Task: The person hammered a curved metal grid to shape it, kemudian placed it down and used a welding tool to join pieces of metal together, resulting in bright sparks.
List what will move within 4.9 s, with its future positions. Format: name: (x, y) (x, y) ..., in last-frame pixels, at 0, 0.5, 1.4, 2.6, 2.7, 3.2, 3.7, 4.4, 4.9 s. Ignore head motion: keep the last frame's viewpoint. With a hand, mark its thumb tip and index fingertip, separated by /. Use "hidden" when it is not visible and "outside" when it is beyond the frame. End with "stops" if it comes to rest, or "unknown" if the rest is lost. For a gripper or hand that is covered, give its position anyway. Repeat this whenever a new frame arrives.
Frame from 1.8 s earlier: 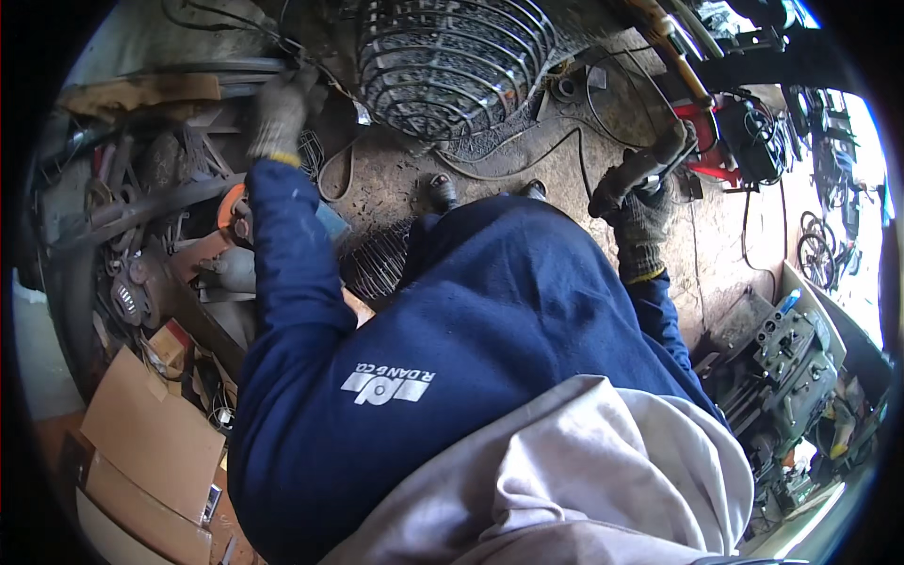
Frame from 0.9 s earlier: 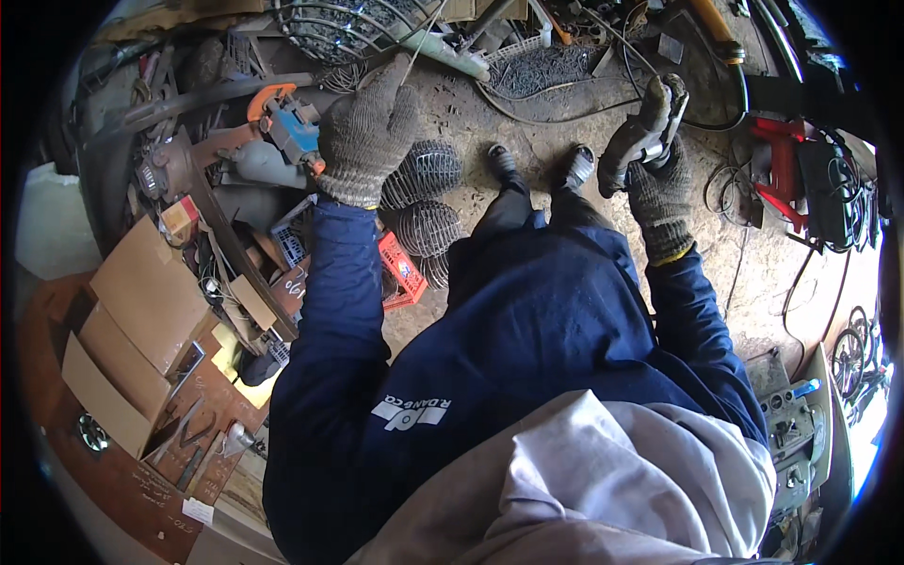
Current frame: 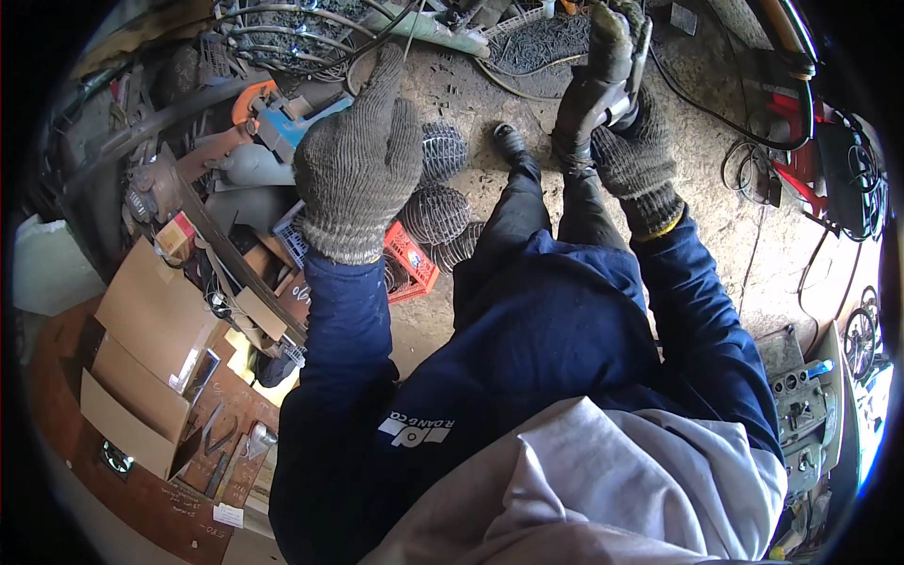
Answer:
welding electrode holder: (603, 85) (588, 78) (580, 79) (584, 78) (582, 78) (587, 78) (587, 78) (588, 78) (581, 77)
thin metal rod: (414, 30) (416, 27) (416, 29) (424, 29) (418, 25) (415, 22) (421, 21) (416, 21) (421, 13)
left hand: (407, 106)/(402, 52) (406, 114)/(399, 55) (404, 111)/(400, 53) (402, 111)/(401, 57) (401, 113)/(399, 57) (402, 112)/(398, 61) (408, 106)/(402, 54) (416, 70)/(399, 32) (420, 72)/(409, 30)

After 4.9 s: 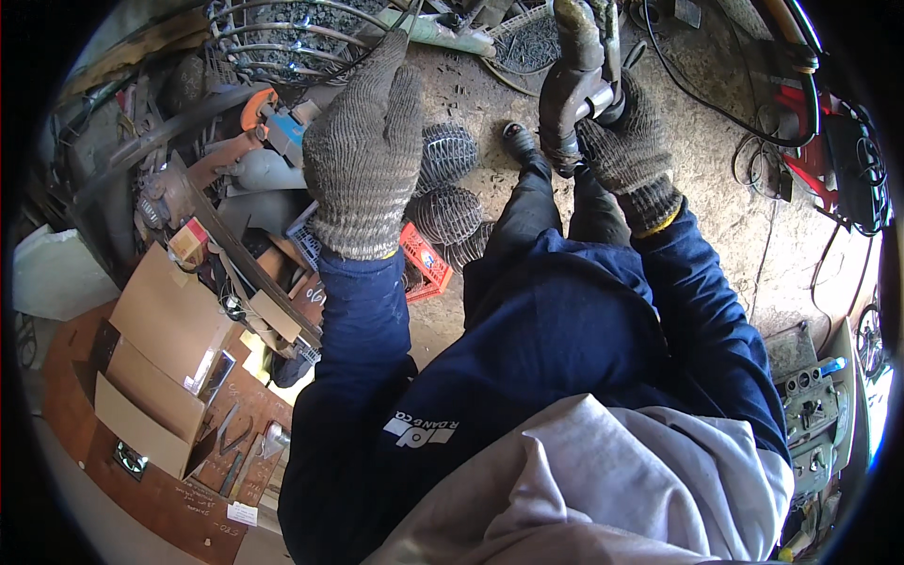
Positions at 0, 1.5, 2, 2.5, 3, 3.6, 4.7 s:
welding electrode holder: (581, 76) (577, 74) (577, 75) (566, 76) (574, 74) (607, 14) (619, 73)
thin metal rod: (414, 21) (416, 16) (413, 17) (414, 18) (419, 17) outside (431, 9)
left hand: (417, 80)/(403, 39) (418, 82)/(404, 40) (417, 81)/(405, 42) (421, 80)/(401, 41) (421, 81)/(404, 43) (427, 73)/(405, 42) (433, 68)/(417, 29)
right hand: (570, 115)/(587, 71) (557, 115)/(580, 71) (568, 111)/(580, 70) (565, 119)/(585, 73) (567, 119)/(591, 72) (627, 57)/(661, 34) (598, 115)/(627, 70)

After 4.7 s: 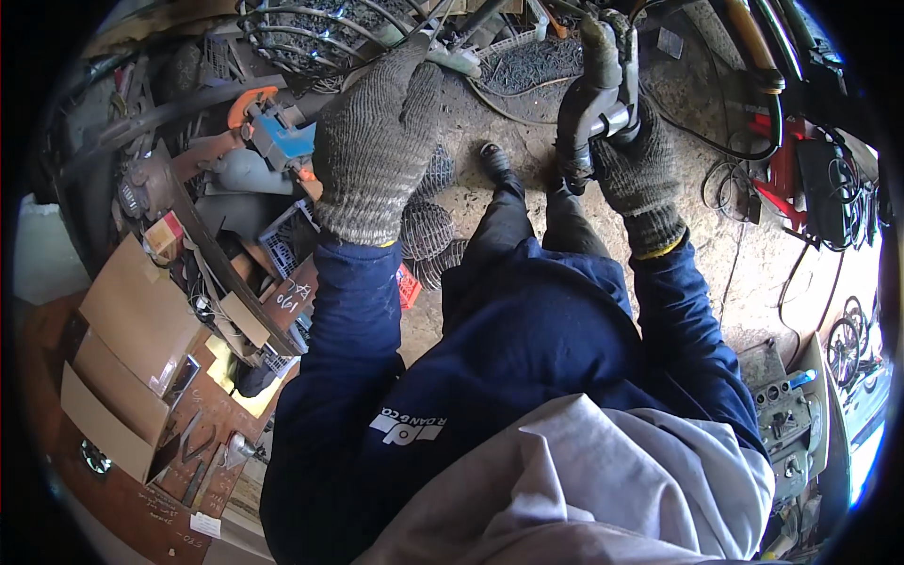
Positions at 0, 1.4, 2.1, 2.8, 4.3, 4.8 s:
welding electrode holder: (597, 96) (577, 102) stops
left hand: (433, 79)/(423, 42) (431, 91)/(421, 50) (425, 97)/(420, 61) (426, 90)/(419, 52) (435, 85)/(428, 51) (437, 88)/(428, 52)
right hand: (576, 133)/(605, 95) (559, 146)/(582, 100) (559, 140)/(580, 97) stops

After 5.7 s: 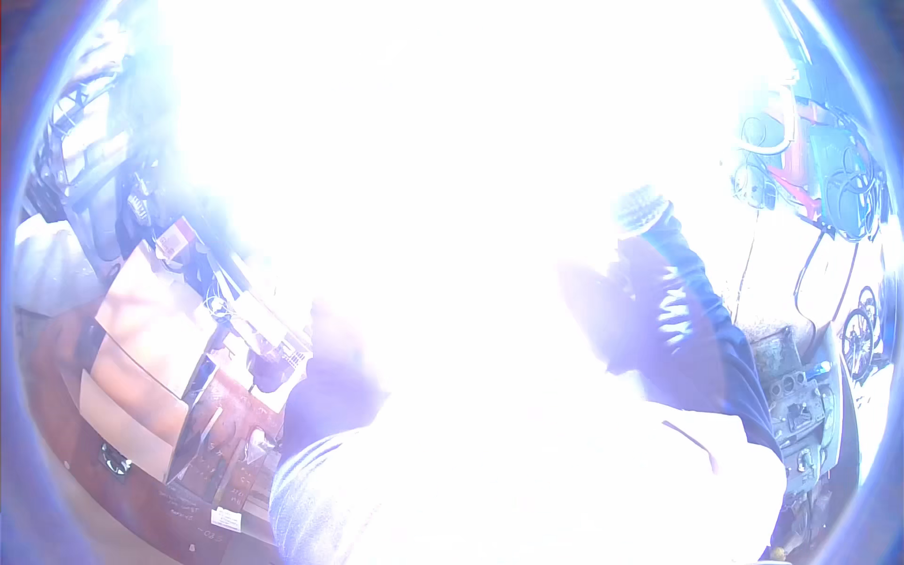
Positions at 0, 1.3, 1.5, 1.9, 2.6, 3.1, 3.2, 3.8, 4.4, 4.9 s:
welding electrode holder: hidden (559, 88) (565, 89) (577, 90) (563, 91) (564, 90) (589, 90) (576, 91) (571, 92) (566, 91)
left hand: (417, 80)/(404, 46) (413, 81)/(403, 50) (408, 87)/(393, 61) (419, 81)/(406, 46) (419, 82)/(407, 49) (418, 83)/(406, 57) (422, 74)/(411, 51) (422, 80)/(410, 56) (426, 85)/(420, 48) (420, 81)/(409, 51)
right hand: (557, 128)/(566, 84) (547, 130)/(566, 87) (554, 126)/(559, 83) (559, 124)/(578, 80) (547, 128)/(571, 82) (557, 122)/(564, 82) (570, 114)/(576, 81) (558, 126)/(583, 79) (555, 129)/(581, 83) (552, 131)/(567, 83)

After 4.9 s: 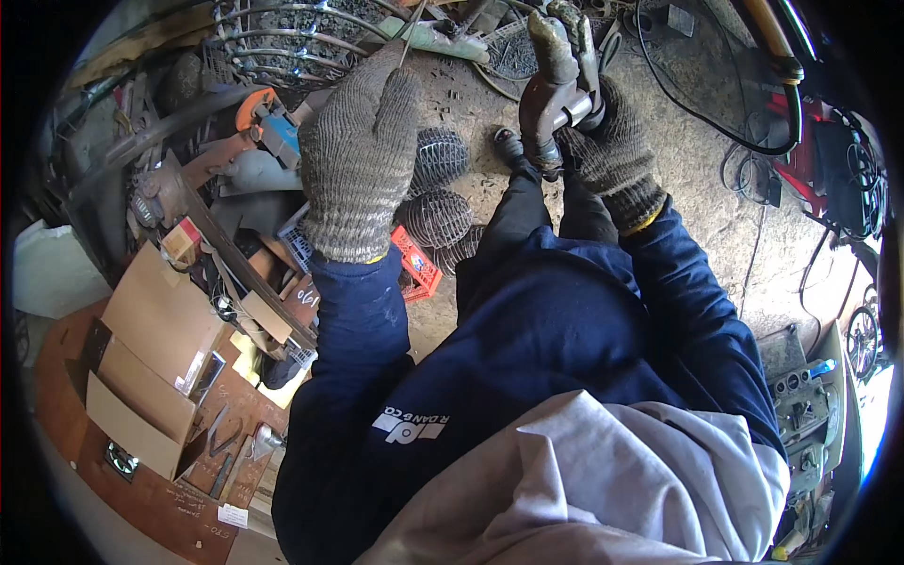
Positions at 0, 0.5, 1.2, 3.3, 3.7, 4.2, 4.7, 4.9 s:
welding electrode holder: (558, 89) (567, 92) (581, 97) (573, 98) (580, 96) (552, 139) (557, 170) (567, 169)
thin metal rod: (411, 34) (429, 42) (454, 54) hidden hidden hidden hidden hidden
left hand: (406, 86)/(395, 55) (412, 84)/(395, 55) (444, 123)/(428, 94) unknown
right hand: (544, 130)/(560, 80) (536, 132)/(554, 87) (559, 130)/(578, 90) (561, 132)/(570, 98) (563, 130)/(571, 97) (513, 162)/(550, 127) (522, 187)/(557, 159) (535, 186)/(566, 161)

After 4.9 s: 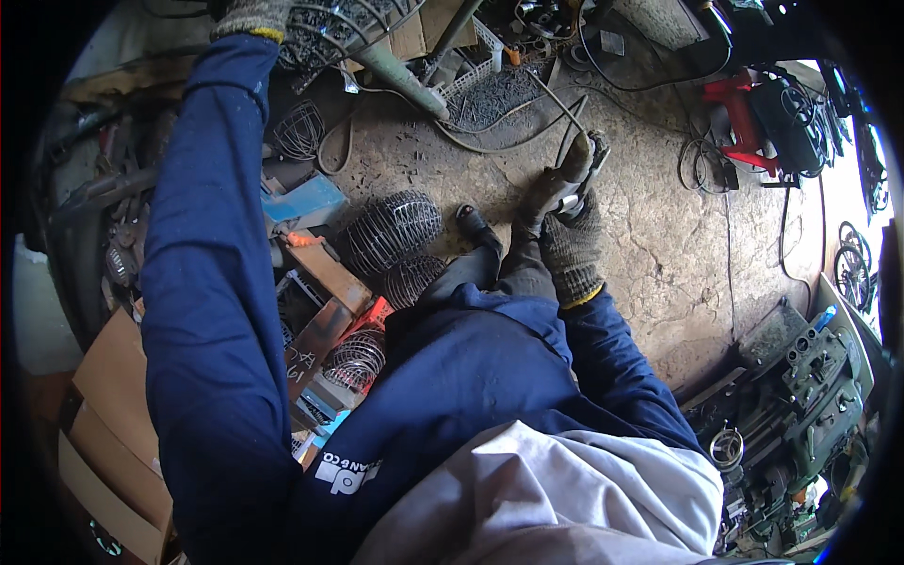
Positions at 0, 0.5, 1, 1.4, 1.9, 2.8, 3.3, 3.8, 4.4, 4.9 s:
welding electrode holder: (564, 179) (598, 156) (593, 147) (589, 146) (605, 123) (634, 89) (634, 153) (653, 124) (638, 104) (633, 108)
thin metal rod: hidden (423, 1) (414, 13) (416, 10) (419, 21) outside outside hidden hidden hidden
curved metal grid cage: (343, 27) (343, 27) (343, 27) (343, 27) (343, 27) outside outside outside outside outside
left hand: outside (400, 36)/(386, 15) (405, 61)/(392, 36) (410, 53)/(391, 35) (414, 66)/(390, 51) outside outside unknown
right hand: (537, 201)/(560, 174) (575, 181)/(591, 157) (574, 173)/(588, 150) (571, 175)/(586, 152) (590, 155)/(604, 127) (606, 106)/(618, 93) (597, 159)/(616, 151) (621, 138)/(640, 124) (613, 123)/(626, 105) (607, 125)/(625, 106)

